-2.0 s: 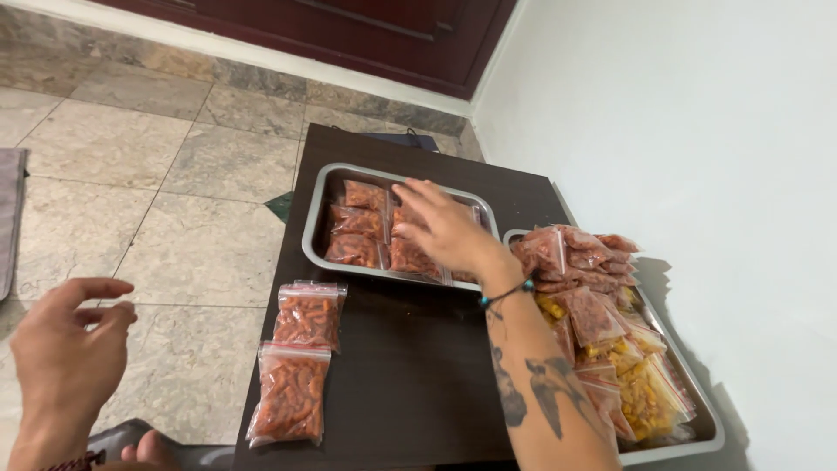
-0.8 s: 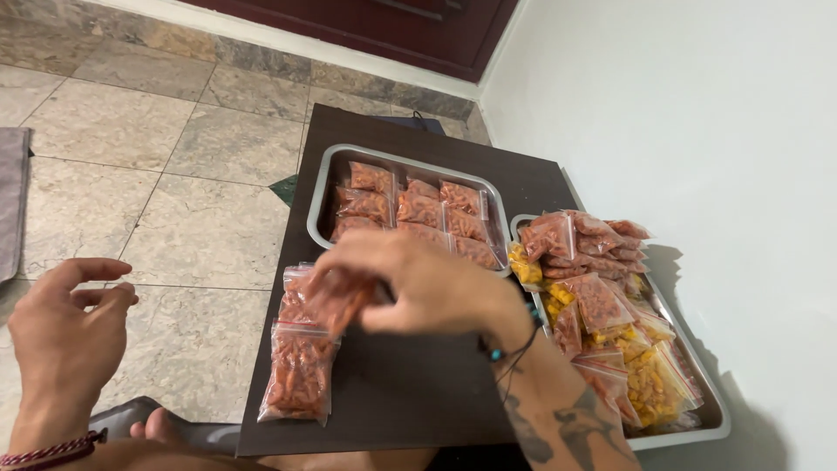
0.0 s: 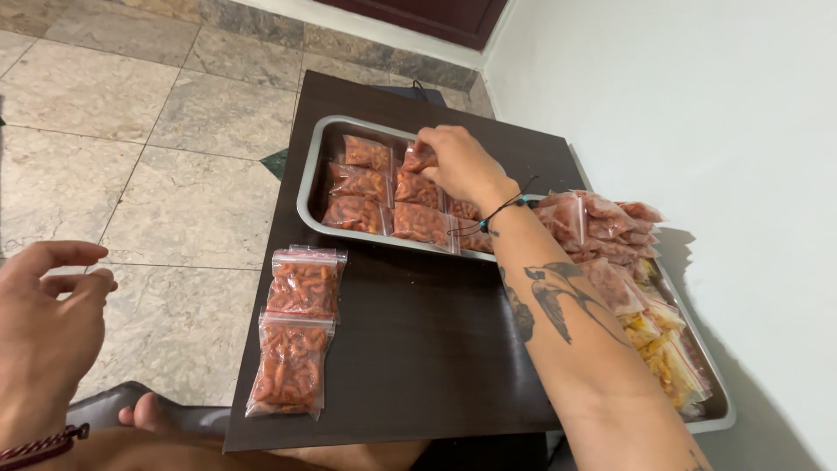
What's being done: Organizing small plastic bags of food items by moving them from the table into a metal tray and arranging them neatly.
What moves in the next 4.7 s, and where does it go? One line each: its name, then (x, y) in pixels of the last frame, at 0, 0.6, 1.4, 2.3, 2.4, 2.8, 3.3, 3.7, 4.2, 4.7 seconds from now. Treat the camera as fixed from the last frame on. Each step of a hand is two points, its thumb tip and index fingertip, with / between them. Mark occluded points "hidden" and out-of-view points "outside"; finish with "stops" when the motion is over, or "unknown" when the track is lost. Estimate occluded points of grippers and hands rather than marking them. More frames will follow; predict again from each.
small zip bag of red snacks: (289, 366) (289, 366) (289, 366) (276, 374) (278, 375) (327, 238) (340, 198) (347, 205) stops
small zip bag of red snacks: (366, 153) (366, 153) (366, 153) (366, 153) (366, 153) (366, 153) (366, 153) (366, 153) (349, 147) (385, 105)
left hand: (98, 282)/(98, 255) (109, 289)/(114, 264) (108, 292)/(112, 264) (109, 286)/(113, 260) (110, 286)/(114, 260) (109, 288)/(110, 261) (104, 291)/(108, 263) (106, 290)/(113, 263) (114, 290)/(122, 263) (118, 290)/(126, 264)
right hand: (433, 173)/(421, 152) (405, 185)/(404, 150) (360, 343)/(231, 314) (296, 357)/(258, 367) (297, 362)/(259, 366) (346, 248)/(309, 240) (352, 213)/(340, 202) (388, 149)/(368, 144) (368, 163)/(343, 131) (393, 119)/(374, 82)

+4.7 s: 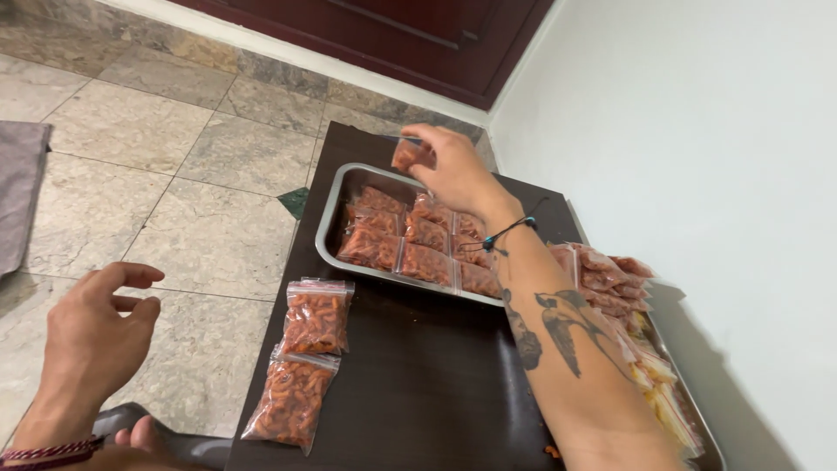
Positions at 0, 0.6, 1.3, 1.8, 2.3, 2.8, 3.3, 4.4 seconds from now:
small zip bag of red snacks: (411, 156) (375, 189) hidden hidden hidden hidden hidden hidden
small zip bag of red snacks: (316, 318) (316, 318) (333, 252) (379, 204) (379, 200) (378, 201) (380, 205) hidden
small zip bag of red snacks: hidden hidden (315, 317) (315, 317) (315, 317) (315, 317) (311, 327) (349, 214)
right hand: (415, 167)/(400, 134) (377, 189)/(365, 188) (339, 260)/(334, 254) (381, 220)/(368, 191) (392, 192)/(381, 181) (392, 196)/(371, 183) (328, 328)/(286, 323) (362, 235)/(324, 189)

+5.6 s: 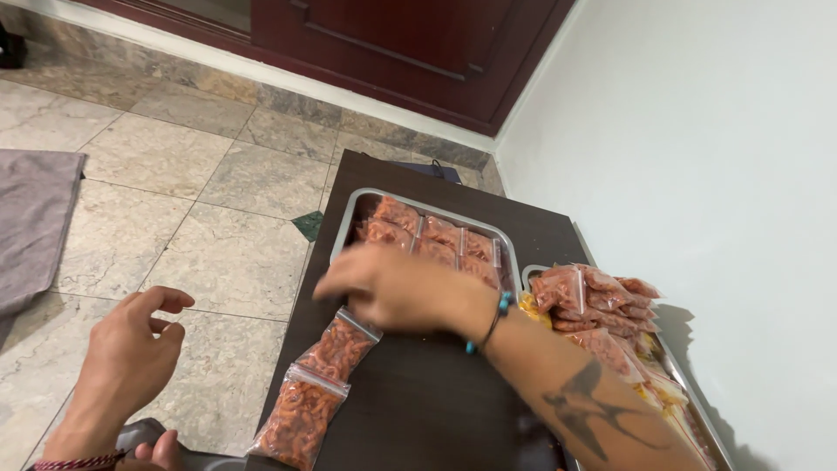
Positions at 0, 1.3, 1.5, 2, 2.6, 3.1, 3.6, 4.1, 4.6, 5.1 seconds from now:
small zip bag of red snacks: (340, 345) (378, 259) stops
small zip bag of red snacks: (299, 419) (299, 419) (299, 419) (291, 426) (388, 223) stops
small zip bag of red snacks: hidden hidden hidden hidden (298, 421) (298, 421) (298, 421) (298, 421) (298, 421) (334, 427)
right hand: (364, 307)/(321, 295) (385, 264)/(362, 236) (358, 331)/(301, 315) (316, 434)/(274, 421) (392, 235)/(381, 201) (386, 219)/(378, 197) (380, 211)/(363, 183) (374, 223)/(357, 196) (316, 449)/(245, 417) (343, 428)/(307, 410)

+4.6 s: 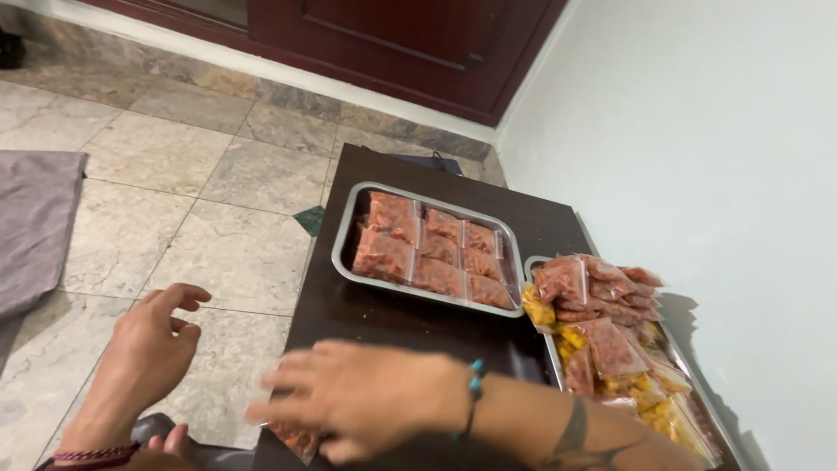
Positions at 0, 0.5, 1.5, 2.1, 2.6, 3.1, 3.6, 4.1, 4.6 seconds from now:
small zip bag of red snacks: (298, 425) (343, 409) (494, 259) (496, 272) stops
small zip bag of red snacks: (561, 280) (561, 280) (561, 280) (561, 276) (561, 273) (585, 255) (419, 338) stops
right hand: (325, 432)/(255, 402) (351, 411)/(315, 394) (502, 275)/(469, 242) (521, 285)/(498, 278) (568, 293)/(542, 268) (590, 245)/(564, 238) (427, 318)/(415, 325) (421, 323)/(409, 313) (426, 329)/(413, 309)

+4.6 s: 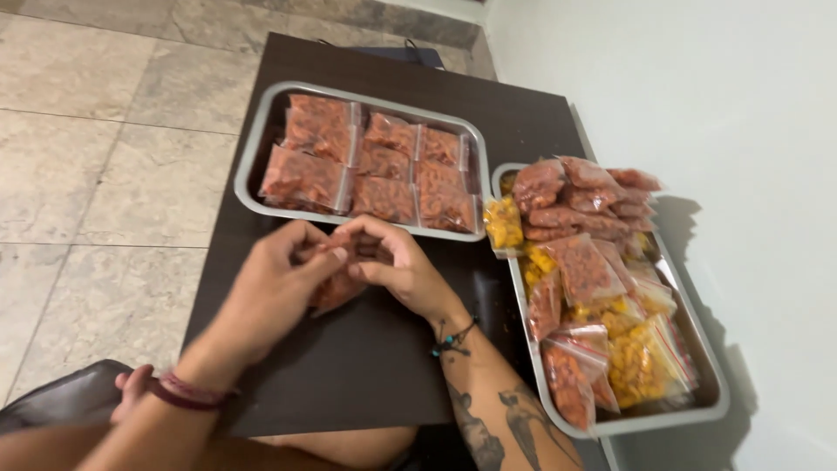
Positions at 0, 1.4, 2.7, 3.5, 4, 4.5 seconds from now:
small zip bag of red snacks: (336, 275) (303, 298) (255, 285) (263, 250) (269, 239) (273, 240)
left hand: (341, 255)/(338, 258) (310, 305)/(307, 273) (278, 317)/(270, 294) (296, 323)/(277, 253) (292, 300)/(285, 258) (289, 302)/(286, 273)
right hand: (345, 268)/(333, 243) (334, 302)/(324, 286) (347, 251)/(343, 222) (348, 292)/(343, 256) (644, 298)/(634, 266) (603, 267)/(572, 241)

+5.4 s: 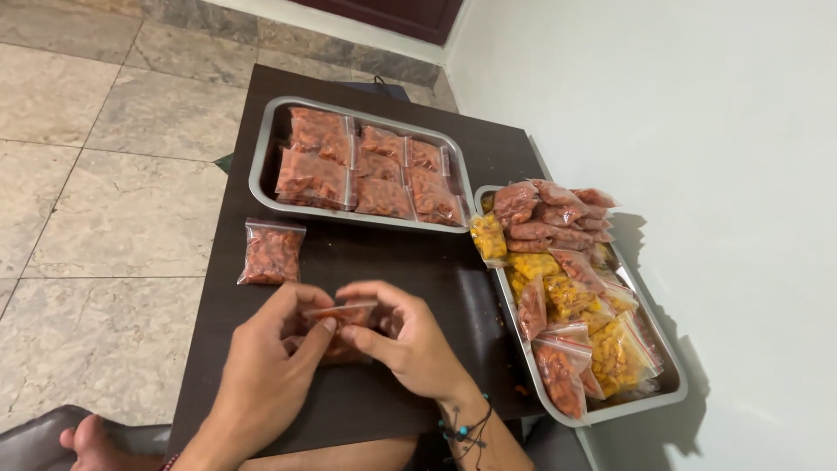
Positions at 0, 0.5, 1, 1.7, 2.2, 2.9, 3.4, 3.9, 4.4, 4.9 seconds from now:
small zip bag of red snacks: (340, 330) (346, 335) (354, 332) (358, 327) (361, 316) (340, 310) (325, 258) stops
left hand: (329, 330)/(332, 314) (338, 346)/(335, 292) (346, 348)/(340, 292) (339, 346)/(331, 286) (339, 346)/(329, 284) (315, 321)/(305, 284) (303, 331)/(283, 270) (304, 331)/(284, 271) (302, 327)/(280, 274) (308, 325)/(291, 268)
right hand: (349, 338)/(338, 298) (349, 342)/(347, 305) (359, 339)/(353, 317) (361, 338)/(363, 303) (366, 331)/(372, 288) (330, 361)/(320, 335) (335, 305)/(319, 267) (506, 262)/(497, 228) (583, 190)/(570, 184) (640, 183)/(631, 169)

